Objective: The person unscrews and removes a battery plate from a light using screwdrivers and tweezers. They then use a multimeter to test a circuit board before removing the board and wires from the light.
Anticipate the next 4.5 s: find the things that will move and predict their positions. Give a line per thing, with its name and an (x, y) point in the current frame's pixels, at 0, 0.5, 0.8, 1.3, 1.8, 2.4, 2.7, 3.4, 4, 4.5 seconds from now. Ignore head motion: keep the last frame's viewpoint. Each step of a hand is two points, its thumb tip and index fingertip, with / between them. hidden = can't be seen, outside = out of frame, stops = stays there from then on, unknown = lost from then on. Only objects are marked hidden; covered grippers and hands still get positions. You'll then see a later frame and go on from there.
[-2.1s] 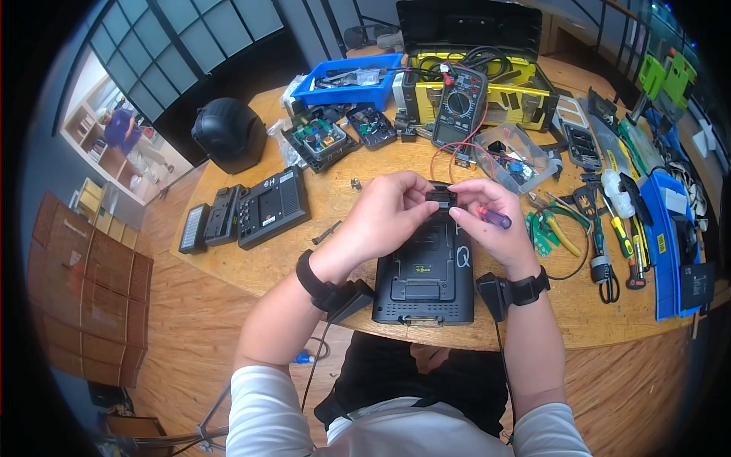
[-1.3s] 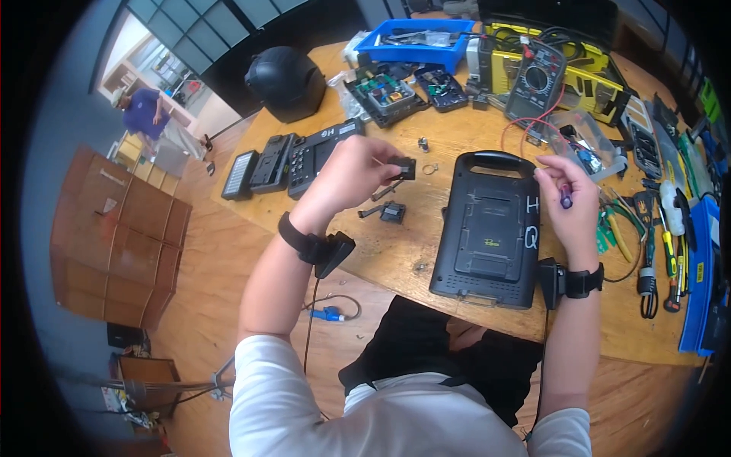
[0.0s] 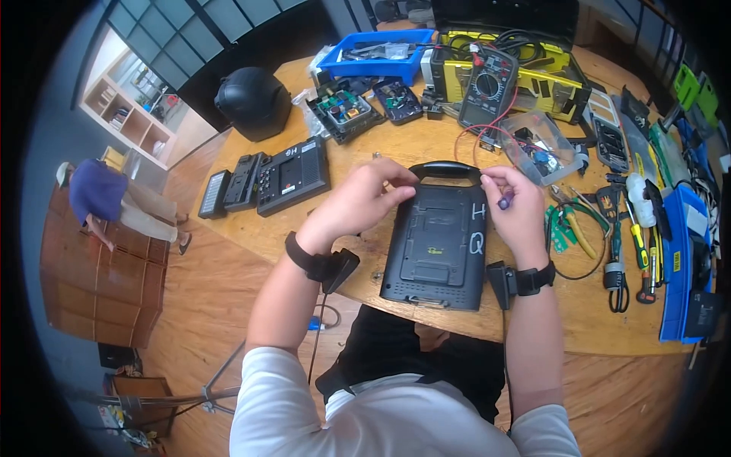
purple-handled screwdriver with orange collar: (505, 201) (511, 195) (522, 191) (523, 161) (431, 149) (428, 159) (419, 164) (410, 169) (402, 178) (404, 184)
left hand: (407, 189)/(407, 179) (415, 299)/(449, 183) (424, 293)/(447, 186) (417, 190)/(430, 154) (422, 187)/(434, 176) (422, 206)/(429, 196) (416, 209)/(422, 202) (417, 212)/(423, 202) (417, 213)/(414, 204) (419, 214)/(421, 205)
right hand: (484, 180)/(485, 174) (489, 174)/(488, 169) (497, 170)/(497, 165) (533, 143)/(523, 133) (431, 151)/(432, 126) (429, 156)/(429, 134) (421, 162)/(420, 144) (414, 171)/(407, 149) (411, 159)/(418, 147) (415, 164)/(423, 159)

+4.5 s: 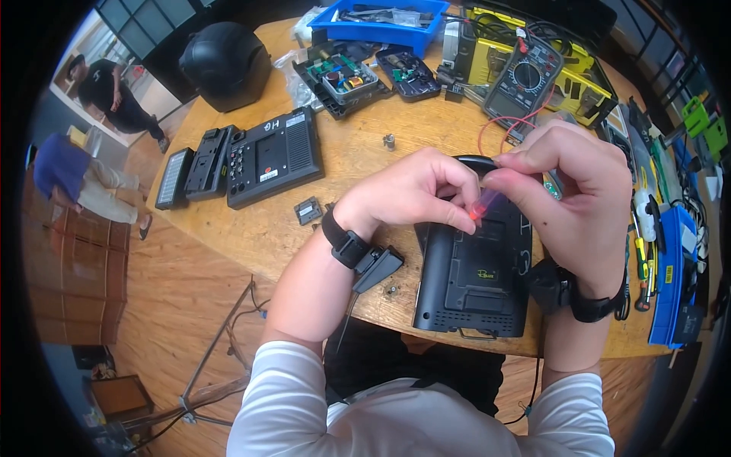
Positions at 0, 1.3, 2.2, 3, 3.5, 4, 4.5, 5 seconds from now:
purple-handled screwdriver with orange collar: (485, 200) (484, 180) (487, 190) (478, 170) (484, 166) (485, 185) (503, 173) (563, 145)
left hand: (471, 229)/(474, 217) (479, 220)/(495, 171) (473, 222)/(498, 178) (493, 231)/(490, 179) (479, 219)/(484, 187) (452, 235)/(458, 218) (456, 235)/(456, 219) (436, 149)/(436, 148)
right hand: (502, 174)/(520, 172) (491, 179)/(488, 155) (495, 187)/(482, 151) (488, 166)/(478, 147) (475, 177)/(473, 138) (488, 184)/(471, 153) (523, 155)/(494, 98) (595, 127)/(580, 59)

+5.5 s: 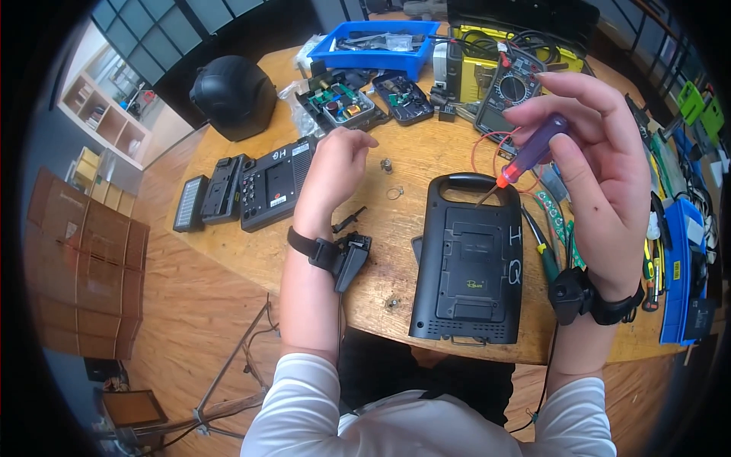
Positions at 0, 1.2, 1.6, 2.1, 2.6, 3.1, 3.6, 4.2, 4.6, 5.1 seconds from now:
purple-handled screwdriver with orange collar: (528, 154) (529, 155) (529, 155) (525, 158) (525, 157) (534, 157) (531, 158) (530, 158) (542, 201) (530, 267)
left hand: (360, 147)/(367, 135) (384, 154)/(385, 139) (376, 187)/(378, 185) (365, 192)/(367, 189) (364, 189)/(368, 184) (388, 159)/(390, 154) (382, 164)/(388, 159) (388, 160)/(389, 155) (421, 160)/(418, 153) (461, 251)/(475, 219)
right hand: (557, 137)/(542, 74) (557, 137)/(547, 82) (561, 138)/(550, 76) (552, 139)/(537, 81) (549, 138)/(540, 83) (558, 140)/(541, 80) (554, 145)/(547, 85) (544, 144)/(535, 81) (560, 170)/(547, 131) (531, 274)/(535, 260)

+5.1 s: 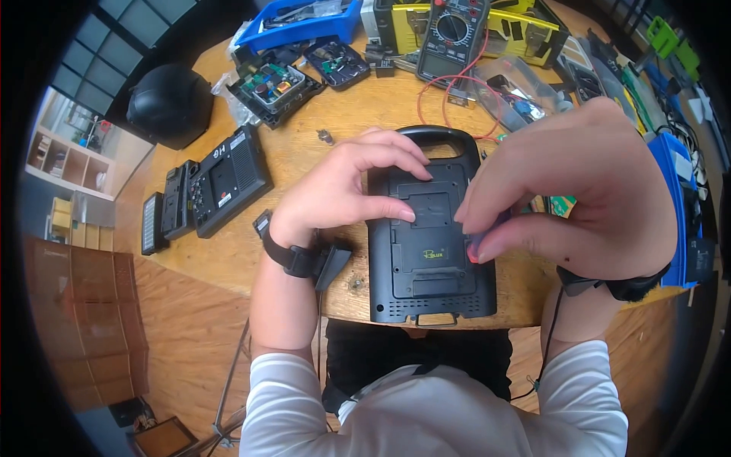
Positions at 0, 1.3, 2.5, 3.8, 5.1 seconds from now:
purple-handled screwdriver with orange collar: (484, 234) (477, 252) (494, 254) (479, 255) (482, 236)
right hand: (488, 243)/(489, 225) (420, 295)/(442, 266) (483, 254)/(511, 237) (492, 238)/(473, 203) (456, 267)/(469, 182)

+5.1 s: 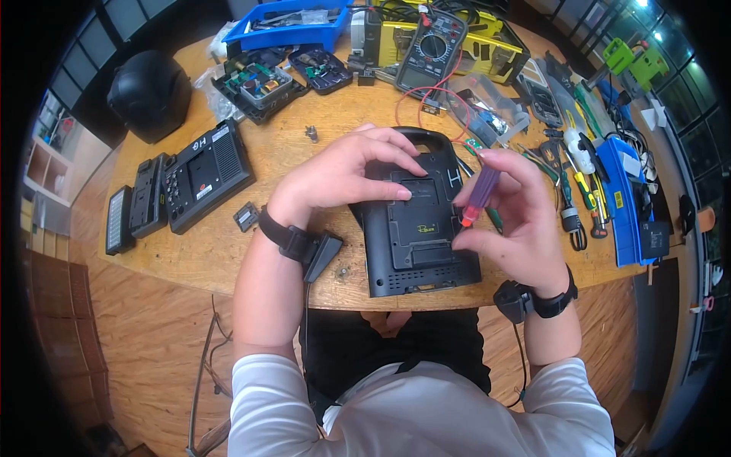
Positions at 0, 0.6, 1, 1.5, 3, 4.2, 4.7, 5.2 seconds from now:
purple-handled screwdriver with orange collar: (480, 197) (489, 201) (495, 212) (493, 213) (488, 205) (498, 183) (472, 231) (476, 227)
right hand: (458, 227)/(470, 155) (482, 218)/(501, 162) (508, 211)/(523, 183) (477, 225)/(504, 184) (493, 207)/(495, 169) (521, 149)/(477, 132) (467, 242)/(466, 232) (475, 232)/(473, 219)

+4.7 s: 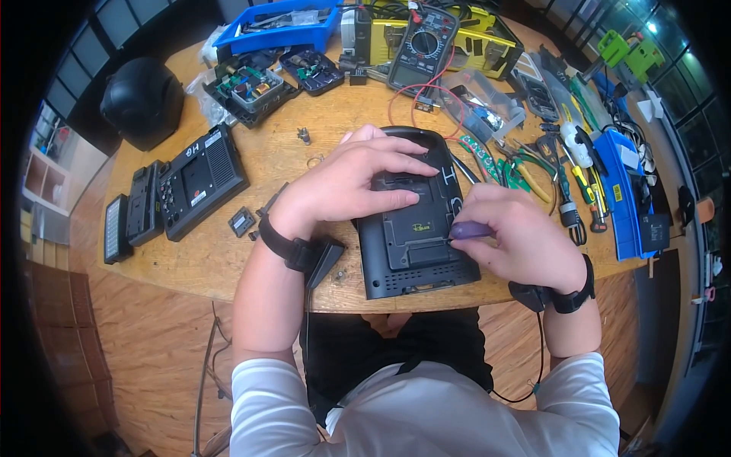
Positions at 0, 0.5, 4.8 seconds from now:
left hand: (407, 204)/(426, 174) (407, 205)/(426, 175) (410, 284)/(428, 146)
right hand: (463, 243)/(462, 232) (471, 232)/(469, 219) unknown

